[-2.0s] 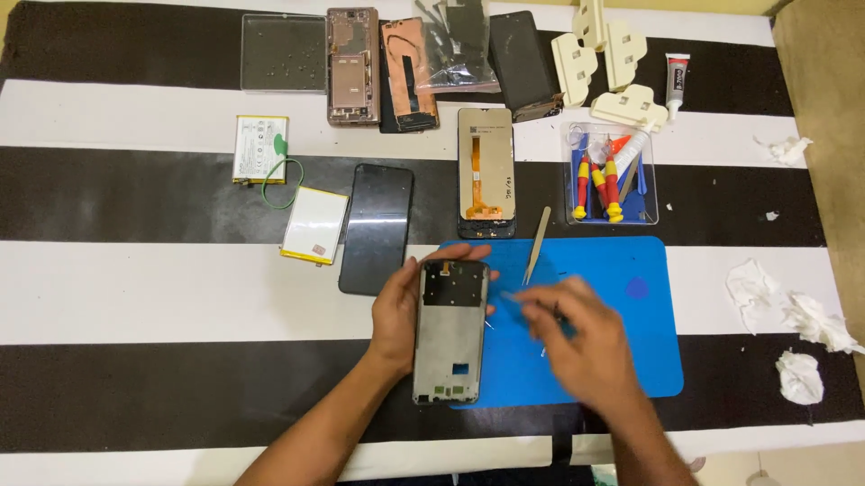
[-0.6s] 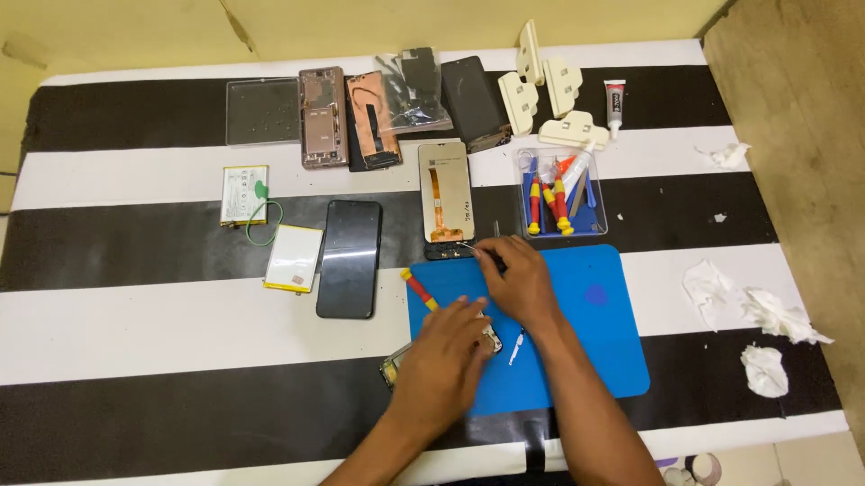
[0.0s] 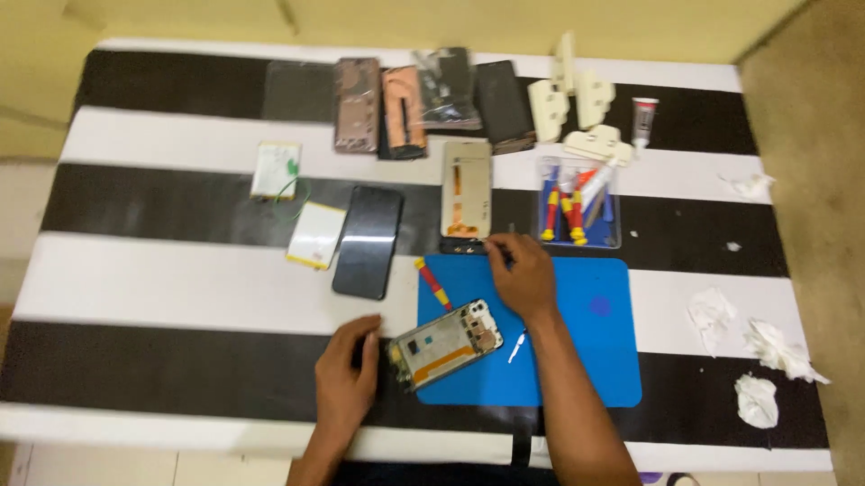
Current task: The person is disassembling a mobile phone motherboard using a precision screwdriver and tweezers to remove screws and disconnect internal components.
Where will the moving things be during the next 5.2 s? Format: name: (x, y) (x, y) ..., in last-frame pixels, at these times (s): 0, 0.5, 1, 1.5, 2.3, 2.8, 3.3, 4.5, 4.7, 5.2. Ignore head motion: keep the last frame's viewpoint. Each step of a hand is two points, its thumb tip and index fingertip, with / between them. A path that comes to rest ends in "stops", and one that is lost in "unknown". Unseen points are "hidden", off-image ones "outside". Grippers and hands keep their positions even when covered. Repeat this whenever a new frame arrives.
red and yellow screwdriver: (434, 283) (434, 283) (434, 283) (434, 283) (434, 292) (444, 271) (438, 255) stops
left hand: (370, 334)/(379, 320) (372, 336)/(383, 323) (376, 337)/(385, 325) (378, 339)/(387, 325) (418, 281)/(429, 286) (436, 274)/(443, 266) (411, 340)/(425, 338) (393, 351)/(413, 332) (422, 360)/(420, 336) (421, 357)/(424, 342)

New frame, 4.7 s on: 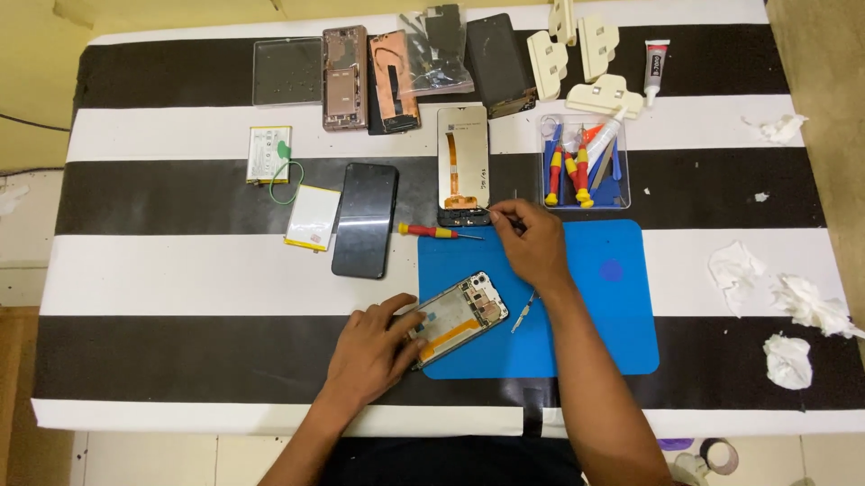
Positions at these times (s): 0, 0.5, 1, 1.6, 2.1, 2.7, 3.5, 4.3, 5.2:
opened phone chassis: (453, 320) (453, 320) (453, 320) (453, 320) (453, 320) (452, 317) (445, 283) stops
metal tweezers: (489, 190) (489, 190) (489, 190) (489, 190) (489, 190) (489, 190) (489, 190) (489, 190) (500, 222)
left hand: (423, 338)/(420, 315) (423, 335)/(425, 320) (423, 334)/(420, 319) (422, 334)/(420, 325) (426, 343)/(417, 326) (431, 368)/(417, 297) (403, 318)/(391, 284) stops
right hand: (494, 216)/(491, 209) (495, 212)/(491, 209) (494, 216)/(490, 210) (495, 216)/(491, 210) (495, 216)/(491, 210) (499, 217)/(493, 206) (505, 212)/(505, 202) stops

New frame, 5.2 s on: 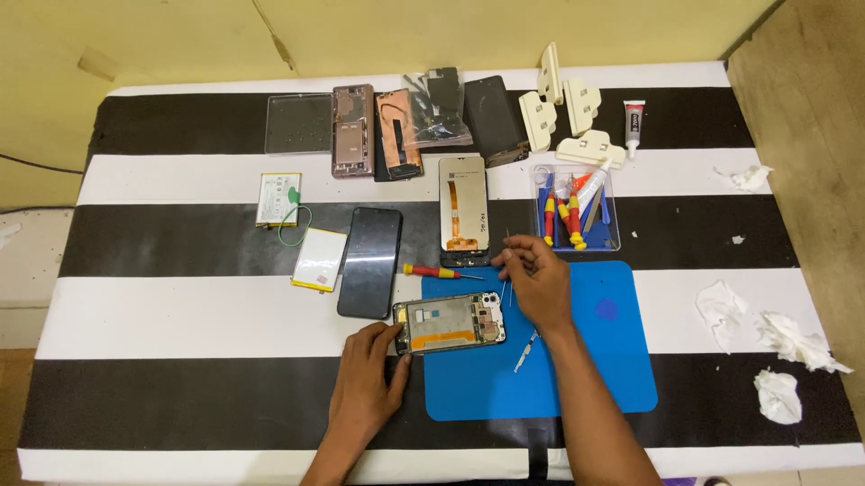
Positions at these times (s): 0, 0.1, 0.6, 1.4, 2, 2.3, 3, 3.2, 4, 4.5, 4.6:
black precision screwdriver: (523, 262) (523, 261) (534, 256) (542, 256) (579, 249) (569, 253) (561, 268) (555, 272) (523, 291) stops
metal tweezers: (507, 267) (506, 267) (508, 268) (508, 267) (508, 267) (508, 267) (508, 267) (508, 267) (552, 269) (553, 262) (554, 257)
left hand: (407, 358)/(397, 323) (407, 358)/(397, 323) (407, 358)/(397, 323) (456, 349)/(445, 302) (461, 348)/(449, 306) stops
right hand: (506, 253)/(504, 242) (507, 252)/(505, 241) (516, 246)/(518, 236) (531, 248)/(533, 248) (569, 241)/(583, 226) (557, 261)/(566, 237) (546, 268)/(550, 251) (538, 271)/(541, 257) (554, 280)/(550, 258) (538, 271)/(543, 266) (538, 268)/(544, 266)

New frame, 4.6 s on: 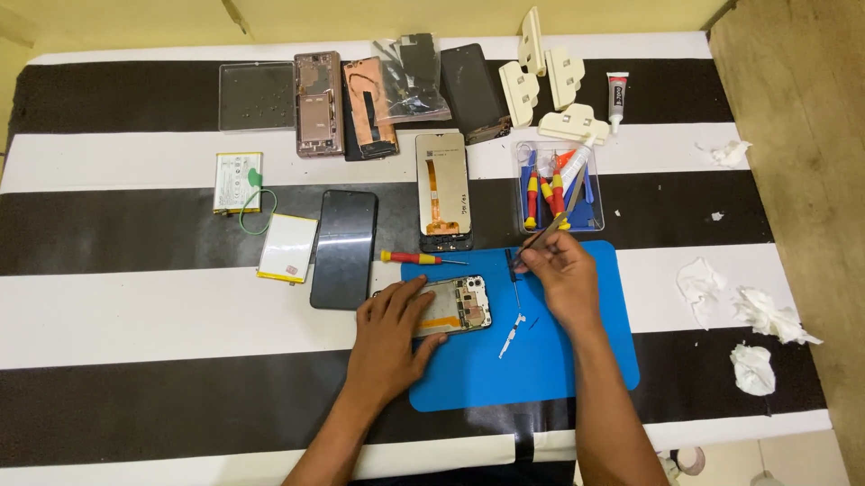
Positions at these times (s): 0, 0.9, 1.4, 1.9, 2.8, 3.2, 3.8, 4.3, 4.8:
metal tweezers: (539, 239) (528, 252) (528, 259) (529, 259) (497, 231) (494, 237) (507, 223) stops
left hand: (443, 334)/(433, 295) (445, 334)/(433, 296) (445, 335)/(433, 296) (445, 335)/(433, 296) (445, 335)/(433, 296) (447, 268)/(453, 252) (462, 244)/(463, 237) (466, 243)/(460, 239) (460, 237)/(460, 237)
right hand: (523, 251)/(529, 248) (510, 256)/(516, 252) (509, 258)/(515, 259) (511, 257)/(515, 258) (480, 236)/(486, 228) (482, 239)/(492, 229) (484, 233)/(495, 224) (485, 231)/(494, 222) (489, 226)/(498, 219)

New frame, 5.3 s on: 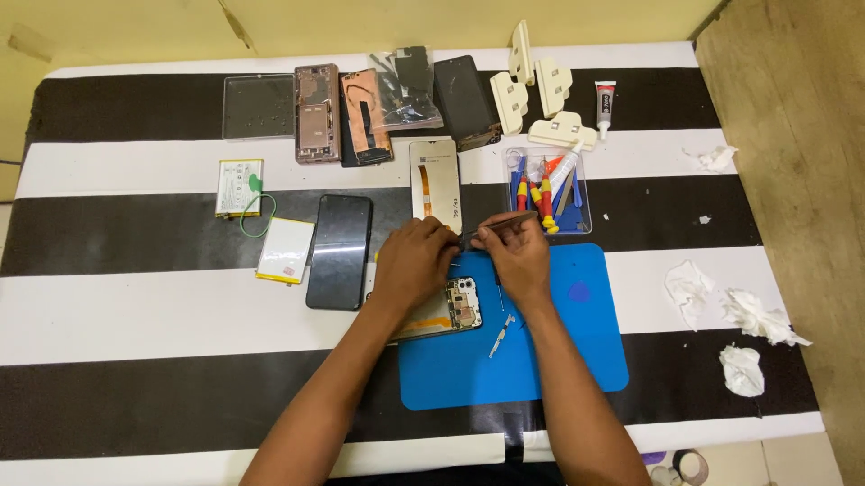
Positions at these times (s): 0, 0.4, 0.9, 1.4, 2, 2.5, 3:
metal tweezers: (501, 224) (515, 220) (533, 272) (535, 276) (534, 278) (524, 262) (484, 229)
left hand: (453, 247)/(453, 242) (452, 242)/(449, 238) (430, 284)/(431, 281) (428, 301)/(428, 299) stops
right hand: (481, 231)/(491, 224) (492, 227)/(500, 221) (516, 277)/(525, 264) (517, 277)/(528, 269) (516, 277)/(526, 271) (504, 267)/(512, 256) (470, 233)/(475, 225)

